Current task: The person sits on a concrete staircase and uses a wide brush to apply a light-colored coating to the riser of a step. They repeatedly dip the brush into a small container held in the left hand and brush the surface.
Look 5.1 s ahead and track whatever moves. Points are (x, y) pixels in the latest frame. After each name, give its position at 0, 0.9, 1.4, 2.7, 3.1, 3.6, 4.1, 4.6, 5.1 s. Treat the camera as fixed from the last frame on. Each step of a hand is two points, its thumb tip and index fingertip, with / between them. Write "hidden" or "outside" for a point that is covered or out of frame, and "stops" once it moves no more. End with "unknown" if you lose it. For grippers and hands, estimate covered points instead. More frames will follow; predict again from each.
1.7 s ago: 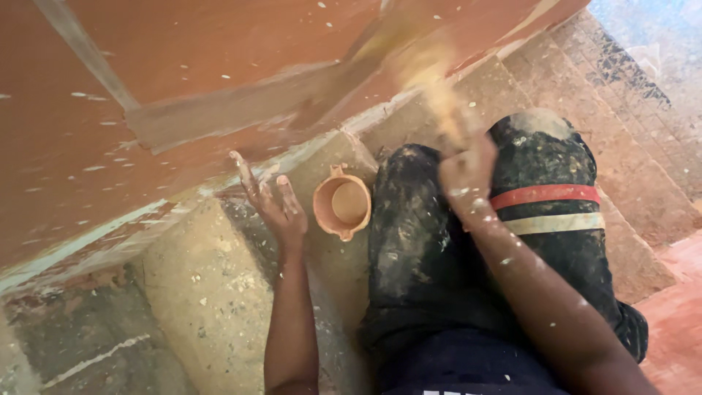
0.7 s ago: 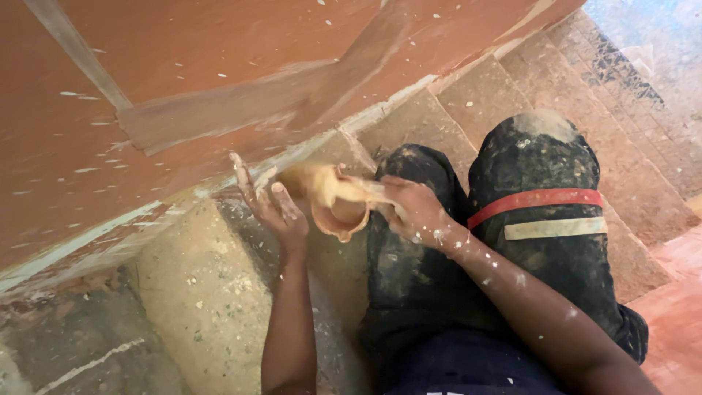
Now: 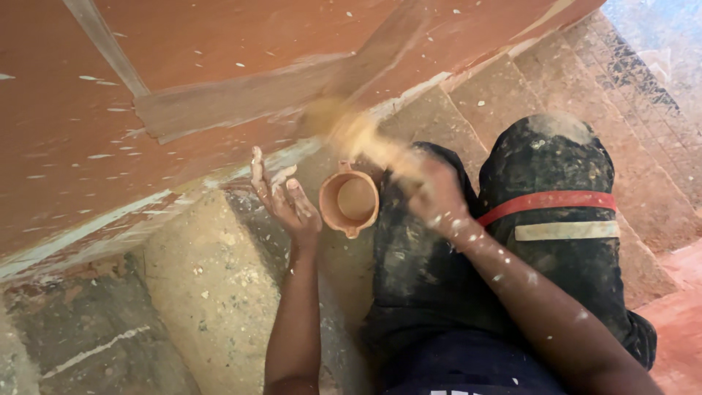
wide wooden-handled paintbrush: (365, 140) (471, 66) (347, 161) (373, 193) (353, 211) (381, 177) (387, 191) (421, 96) (366, 146)
left hand: (290, 178)/(285, 162) (287, 185)/(281, 169) (289, 182)/(286, 171) (278, 179)/(261, 169) (277, 178)/(264, 167) (279, 175)/(268, 166) (284, 173)/(269, 164) (286, 174)/(273, 164) (290, 173)/(276, 163)
right hand: (410, 183)/(398, 160) (466, 135)/(487, 109) (374, 191)/(373, 168) (396, 206)/(387, 191) (359, 228)/(350, 212) (395, 166)/(405, 162) (419, 195)/(434, 177) (439, 140)/(449, 130) (393, 171)/(387, 159)

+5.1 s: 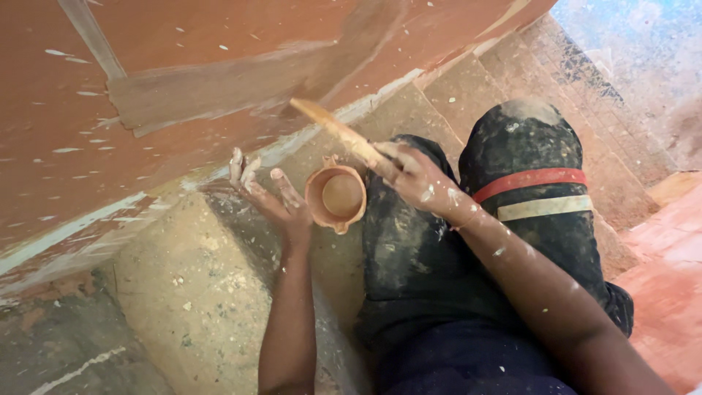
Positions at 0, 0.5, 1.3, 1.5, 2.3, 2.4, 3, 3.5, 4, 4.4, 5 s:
wide wooden-handled paintbrush: (350, 138) (345, 134) (412, 73) (416, 59) (348, 139) (360, 116) (419, 53) (449, 40) (404, 77) (335, 158) (345, 139)
left hand: (274, 169)/(259, 160) (278, 168)/(265, 161) (285, 169)/(273, 163) (293, 167)/(269, 151) (308, 148)/(270, 129) (311, 150)/(274, 132) (333, 148)/(308, 134) (308, 155)/(284, 134) (297, 162)/(264, 134) (301, 164)/(263, 137) (298, 165)/(266, 139)
right hand: (379, 162)/(371, 151) (370, 158)/(371, 142) (415, 118)/(413, 114) (431, 108)/(425, 96) (388, 170)/(378, 141) (396, 157)/(388, 128) (415, 116)/(426, 84) (438, 100)/(451, 71) (415, 120)/(420, 90) (368, 185)/(357, 158) (374, 169)/(371, 139)

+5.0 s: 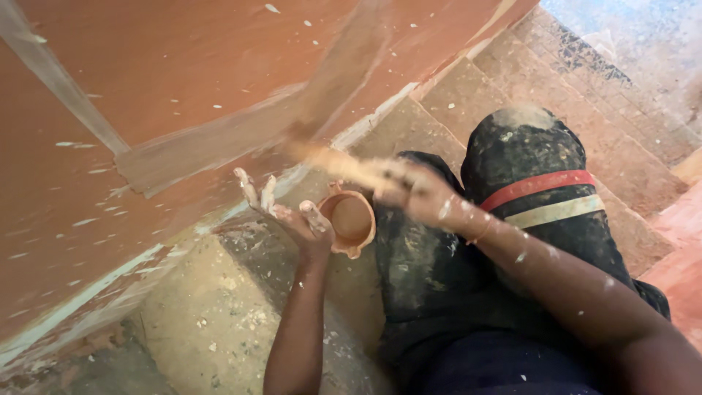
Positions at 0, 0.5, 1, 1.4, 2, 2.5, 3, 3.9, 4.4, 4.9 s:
wide wooden-handled paintbrush: (347, 167) (337, 186) (346, 171) (422, 63) (406, 82) (442, 54) (479, 39) (369, 125) (354, 168) (342, 189)
right hand: (378, 193)/(372, 163) (371, 210)/(358, 185) (379, 192)/(373, 167) (429, 124)/(426, 107) (417, 135)/(418, 115) (438, 122)/(439, 105) (456, 103)/(484, 64) (413, 155)/(405, 137) (401, 196)/(385, 165) (381, 205)/(365, 188)

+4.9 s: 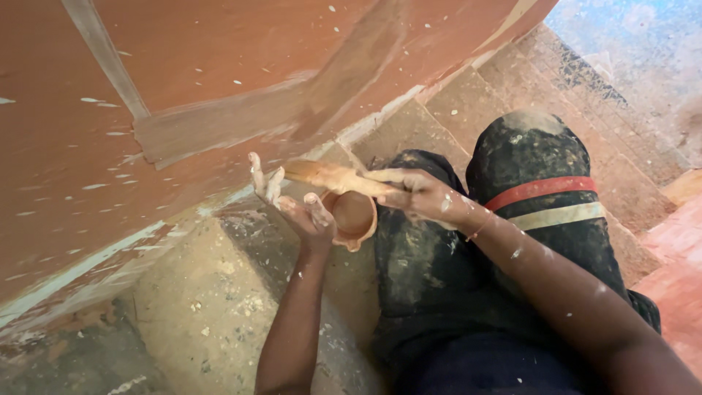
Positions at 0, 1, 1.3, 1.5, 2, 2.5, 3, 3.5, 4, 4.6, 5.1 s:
wide wooden-handled paintbrush: (347, 181) (424, 93) (400, 125) (463, 61) (455, 82) (434, 82) (417, 95) (421, 87) (430, 114) (473, 48) (470, 54)
left hand: (309, 193)/(279, 168) (313, 187)/(283, 167) (312, 187)/(283, 169) (307, 189)/(282, 167) (307, 192)/(283, 169) (304, 194)/(281, 170) (302, 193)/(280, 171) (299, 192)/(274, 170) (292, 195)/(266, 177) (289, 191)/(269, 169) (289, 192)/(267, 168)
right hand: (384, 200)/(369, 182) (451, 123)/(439, 119) (421, 144)/(416, 130) (471, 113)/(469, 105) (438, 134)/(443, 118) (424, 135)/(427, 122) (416, 141)/(421, 126) (438, 138)/(441, 120) (436, 147)/(440, 137) (461, 118)/(467, 105) (463, 118)/(477, 116)

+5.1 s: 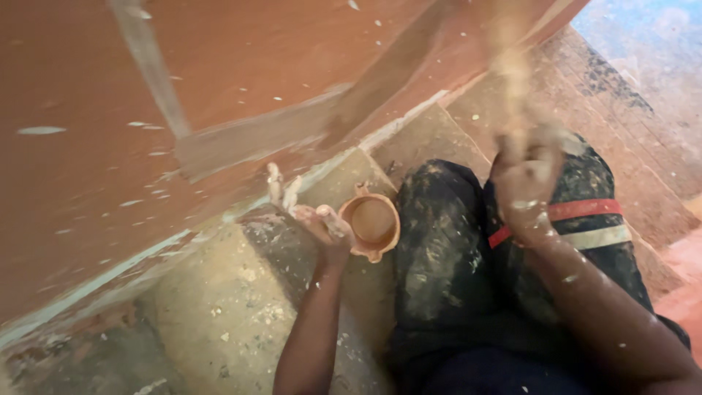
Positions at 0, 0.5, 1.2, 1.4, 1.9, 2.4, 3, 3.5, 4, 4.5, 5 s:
wide wooden-handled paintbrush: (511, 68) (473, 102) (497, 77) (366, 200) (368, 191) (384, 152) (370, 179) (383, 148) (414, 119) (440, 108) (481, 77)
left hand: (318, 206)/(296, 179) (312, 217)/(292, 193) (307, 218)/(286, 189) (308, 219)/(285, 191) (307, 220)/(285, 194) (307, 219)/(283, 194) (306, 217)/(281, 193) (305, 215)/(277, 193) (302, 212)/(274, 188) (304, 210)/(275, 189) (308, 212)/(281, 195)
right hand: (499, 134)/(513, 132) (479, 138)/(485, 144) (496, 123)/(504, 125) (416, 215)/(410, 206) (413, 212)/(404, 201) (428, 201)/(414, 195) (420, 213)/(405, 199) (425, 194)/(420, 188) (438, 175)/(441, 179) (453, 157)/(451, 151) (478, 138)/(487, 124)

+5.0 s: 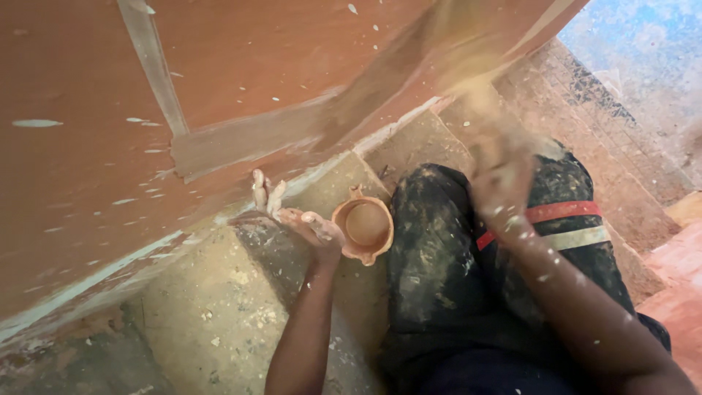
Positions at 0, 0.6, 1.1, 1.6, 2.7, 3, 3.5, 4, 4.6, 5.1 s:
wide wooden-handled paintbrush: (474, 83) (457, 100) (468, 95) (480, 86) (422, 110) (439, 99) (369, 186) (385, 140) (396, 228) (376, 231)
left hand: (302, 215)/(275, 198) (296, 216)/(265, 201) (292, 212)/(267, 195) (290, 208)/(268, 193) (287, 203)/(240, 196) (292, 195)/(253, 186) (311, 199)/(280, 196) (302, 198)/(273, 196) (282, 208)/(265, 202) (290, 201)/(272, 195)
right hand: (471, 143)/(480, 129) (495, 140)/(474, 147) (482, 141)/(482, 155) (467, 147)/(481, 125) (441, 164)/(451, 140) (452, 162)/(461, 129) (410, 212)/(398, 185) (416, 193)/(416, 168) (431, 237)/(419, 223) (390, 245)/(377, 229)

